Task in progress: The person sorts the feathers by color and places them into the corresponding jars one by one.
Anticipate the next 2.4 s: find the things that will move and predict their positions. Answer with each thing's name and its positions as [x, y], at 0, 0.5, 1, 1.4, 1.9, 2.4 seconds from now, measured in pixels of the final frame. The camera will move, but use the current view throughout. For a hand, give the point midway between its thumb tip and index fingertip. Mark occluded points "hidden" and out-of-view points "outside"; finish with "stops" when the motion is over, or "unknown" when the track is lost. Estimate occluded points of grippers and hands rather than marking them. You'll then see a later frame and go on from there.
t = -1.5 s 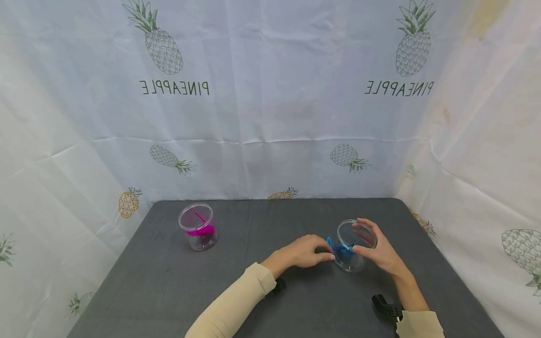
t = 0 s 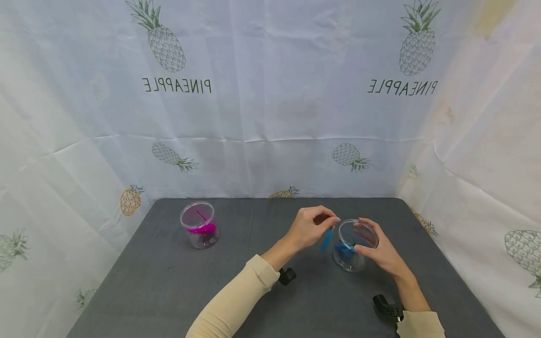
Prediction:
blue feather: [327, 238] [341, 232] [347, 227] [346, 235] [348, 243] [348, 249]
left hand: [340, 223] [344, 211] [348, 215] [350, 225] [351, 235] [353, 242]

